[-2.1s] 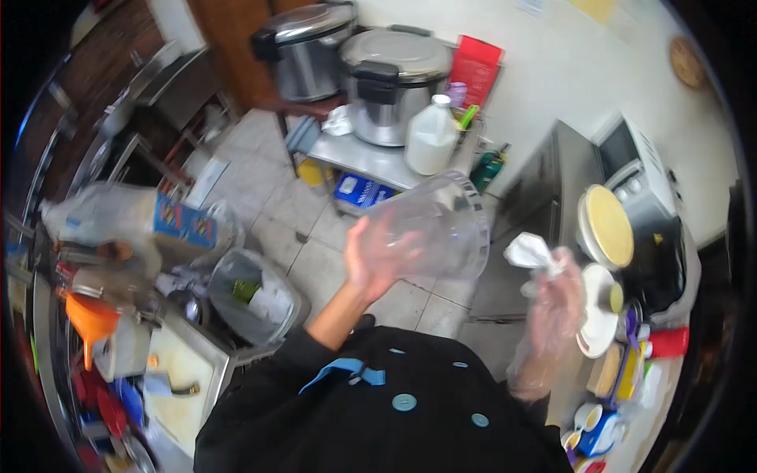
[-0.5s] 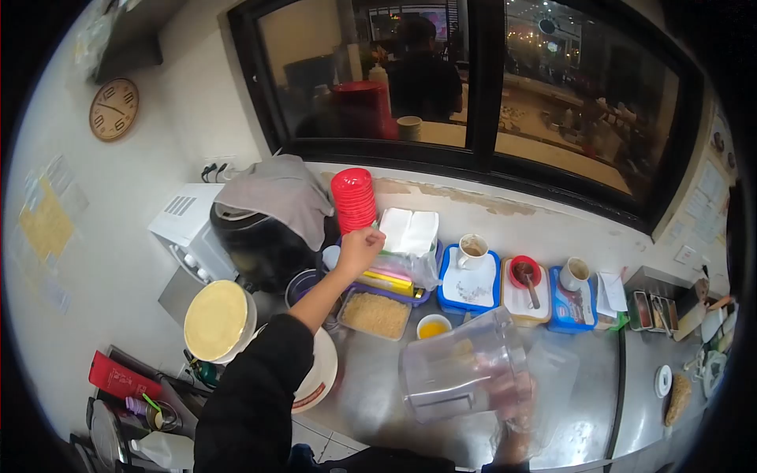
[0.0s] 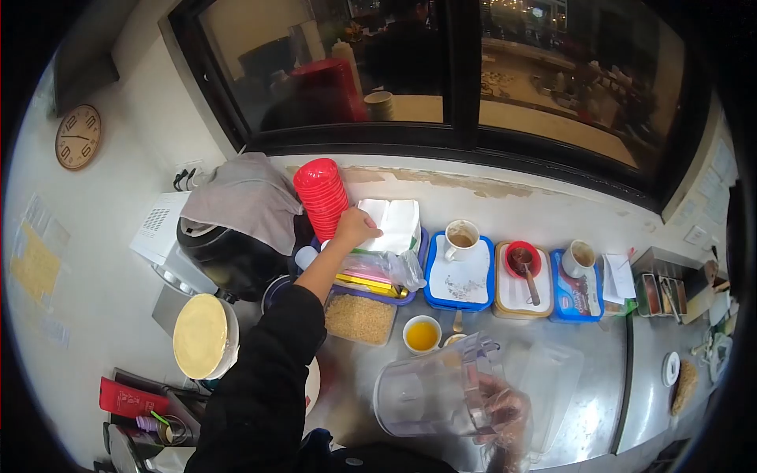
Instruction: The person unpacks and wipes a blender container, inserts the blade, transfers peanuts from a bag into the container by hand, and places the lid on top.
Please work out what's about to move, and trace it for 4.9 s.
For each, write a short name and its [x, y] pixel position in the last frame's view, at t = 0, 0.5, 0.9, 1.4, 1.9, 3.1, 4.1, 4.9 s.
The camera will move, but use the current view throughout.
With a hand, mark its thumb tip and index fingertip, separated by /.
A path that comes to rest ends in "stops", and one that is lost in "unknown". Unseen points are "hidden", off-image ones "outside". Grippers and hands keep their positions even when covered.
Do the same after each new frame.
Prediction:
clear plastic blender container: [438, 390] [418, 391] [445, 379] outside outside hidden hidden hidden
white paper napkin: [373, 221] [372, 222] [468, 376] outside outside outside hidden hidden
left hand: [379, 235]/[371, 230] [366, 219]/[363, 217] [444, 405]/[446, 393] [299, 464]/[343, 435] outside unknown
right hand: [469, 439]/[486, 410] [449, 445]/[467, 413] [434, 435]/[460, 415] outside unknown

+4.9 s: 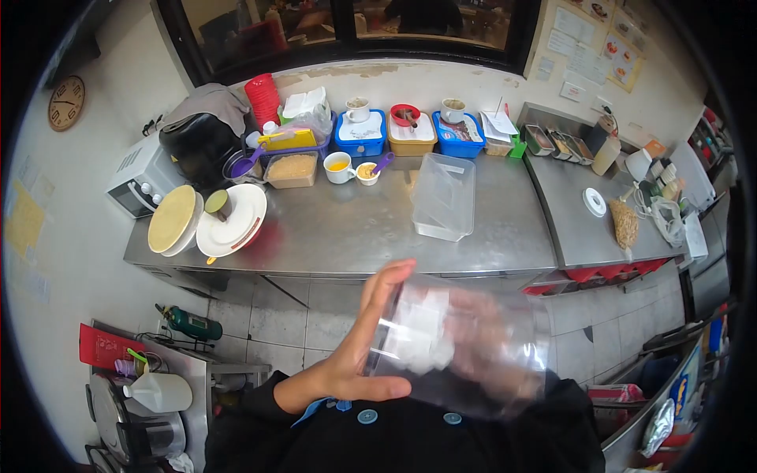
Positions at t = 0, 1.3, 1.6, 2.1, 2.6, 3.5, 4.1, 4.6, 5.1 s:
clear plastic blender container: [459, 345] [385, 293] [384, 281] [385, 282] [409, 285] [362, 318] [406, 302] [409, 307] [365, 292]
white paper napkin: [420, 329] [401, 300] [419, 287] [436, 273] [438, 280] [380, 329] [380, 325] [392, 322] [420, 293]
left hand: [401, 375]/[403, 264] [329, 293]/[341, 244] [334, 279]/[359, 249] [332, 277]/[346, 241] [382, 338]/[350, 248] [278, 274]/[350, 249] [352, 318]/[353, 246] [358, 341]/[363, 236] [279, 260]/[341, 224]
right hand: [434, 340]/[423, 304] [425, 338]/[404, 312] [440, 306]/[419, 286] [456, 293]/[441, 278] [464, 278]/[439, 268] [418, 350]/[400, 334] [394, 336]/[370, 322] [426, 333]/[404, 312] [448, 321]/[434, 300]

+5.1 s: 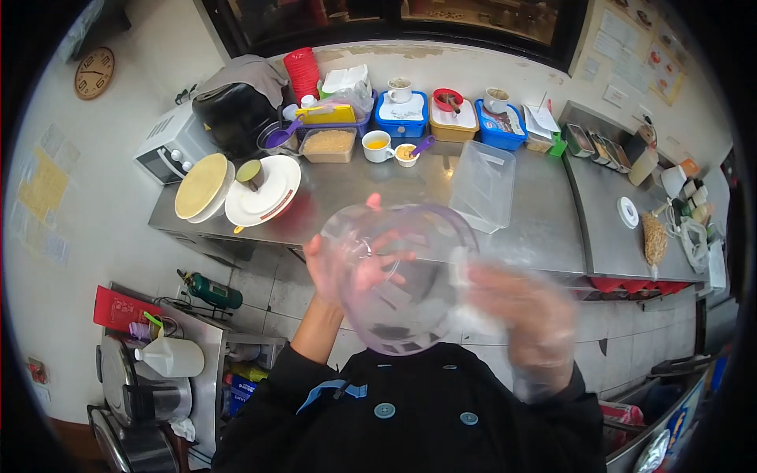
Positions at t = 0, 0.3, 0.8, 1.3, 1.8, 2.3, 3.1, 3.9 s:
clear plastic blender container: [400, 276] [423, 284] [391, 252] [416, 274] [444, 299] [466, 326] [538, 267] [617, 268]
white paper napkin: [462, 284] [437, 288] [398, 293] [485, 275] [522, 249] hidden hidden hidden
left hand: [313, 234]/[381, 203] [358, 251]/[398, 220] [319, 252]/[353, 186] [351, 248]/[396, 244] [391, 252]/[388, 277] [414, 248]/[415, 288] [501, 253]/[502, 226] [602, 225]/[603, 227]
right hand: [487, 316]/[475, 293] [423, 298]/[400, 265] [437, 329]/[413, 301] [486, 253]/[477, 257] [489, 252]/[486, 231] [478, 252]/[461, 248] [612, 306]/[593, 297] [623, 257]/[621, 245]

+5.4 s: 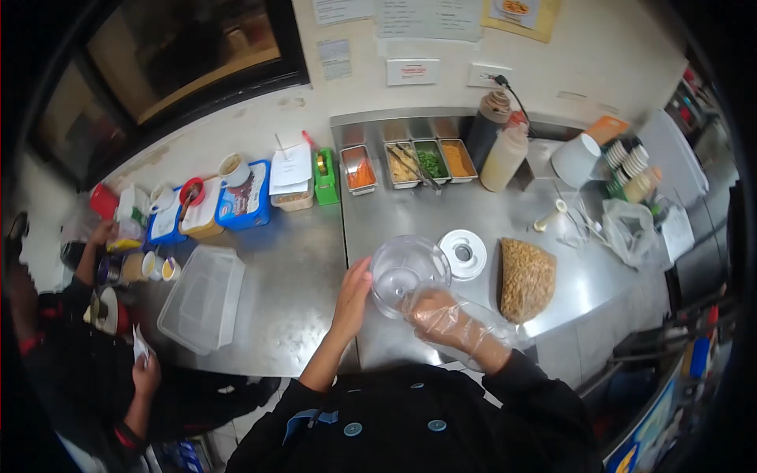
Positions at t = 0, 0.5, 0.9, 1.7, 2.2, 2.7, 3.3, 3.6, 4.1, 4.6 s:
clear plastic blender container: [408, 276] [400, 286] [398, 282] [400, 302] [404, 299] [400, 298] [400, 295] [397, 295] [402, 295] [392, 287]
white paper napkin: [408, 304] [396, 247] [394, 248] [385, 272] [387, 265] [388, 262] [415, 261] [403, 259] [409, 261] [492, 256]
left hand: [367, 274]/[364, 258] [374, 275]/[372, 261] [368, 281]/[367, 267] [367, 299]/[357, 287] [374, 290]/[364, 282] [374, 291]/[360, 279] [376, 306]/[365, 292] [371, 287]/[359, 277] [371, 298]/[363, 277] [368, 308]/[352, 282]
right hand: [411, 320]/[402, 306] [399, 268]/[393, 252] [388, 257]/[391, 240] [383, 273]/[389, 268] [388, 274]/[391, 266] [390, 269]/[397, 265] [405, 263]/[412, 265] [400, 266]/[408, 266] [399, 268]/[411, 269] [493, 254]/[490, 251]

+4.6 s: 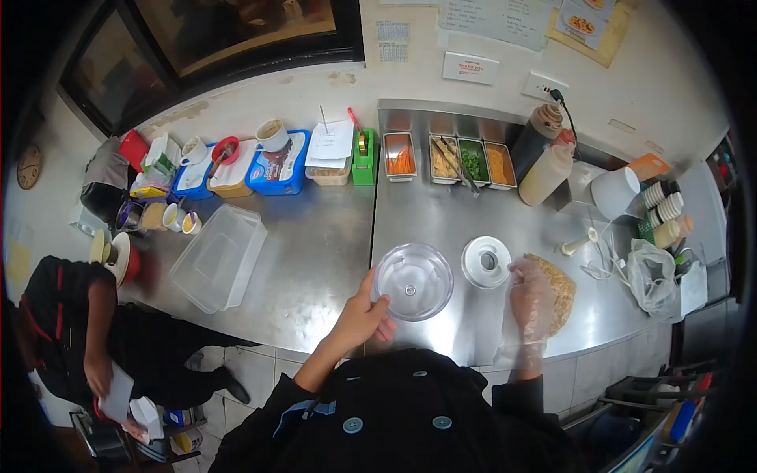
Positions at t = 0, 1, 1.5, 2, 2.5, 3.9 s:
clear plastic blender container: [413, 283] [423, 243] stops
white paper napkin: [518, 272] [514, 269] [511, 266] [441, 280] [383, 306] [472, 345]
round white blender lid: [486, 261] [488, 306] [433, 288] [403, 290] [408, 276] [480, 316]
left hand: [386, 299]/[374, 269] [423, 298]/[455, 261] [388, 276]/[412, 251] [362, 285]/[371, 252] [364, 291]/[375, 254] [481, 304]/[485, 288]
right hand: [520, 270]/[517, 266] [543, 308]/[525, 278] [511, 277]/[515, 253] [450, 305]/[438, 285] [394, 329]/[382, 315] [470, 346]/[472, 346]

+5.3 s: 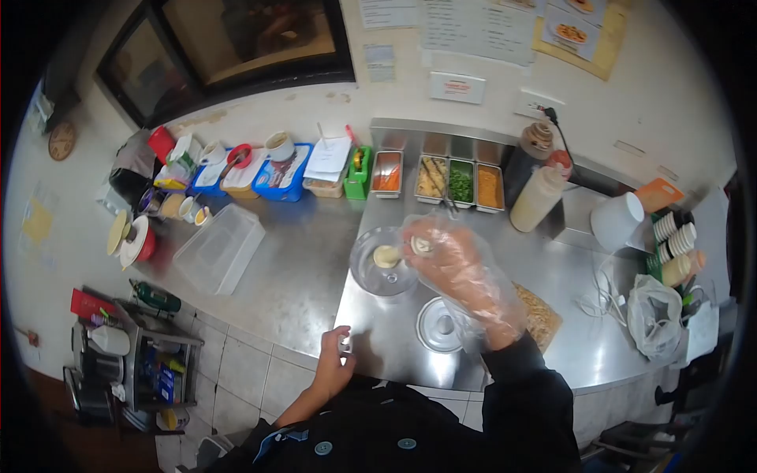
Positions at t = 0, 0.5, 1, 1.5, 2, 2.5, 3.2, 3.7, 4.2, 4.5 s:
white paper napkin: [345, 346] [256, 372] [192, 449] hidden hidden hidden hidden hidden hidden hidden
blender blade with cream shaft: [400, 252] [387, 268] stops
clear bag of peanuts: [538, 317] [538, 317] [538, 317] [538, 317] [538, 317] [539, 317] [533, 310] [520, 299] [513, 304] [512, 306]
left hand: [349, 352]/[349, 333] [266, 384]/[258, 366] [196, 443]/[189, 449] [264, 403]/[265, 396] [395, 395]/[408, 383] [536, 328]/[544, 315] [555, 291]/[554, 284] [543, 275]/[542, 271] [543, 281]/[540, 281] [535, 289]/[534, 279]
right hand: [413, 246]/[416, 234] [385, 273]/[378, 247] [242, 347]/[239, 332] [285, 398]/[288, 390] [460, 416]/[472, 413] [562, 329]/[559, 320] [600, 290]/[590, 285] [564, 289]/[570, 277] [542, 289]/[546, 289] [556, 293]/[560, 293]

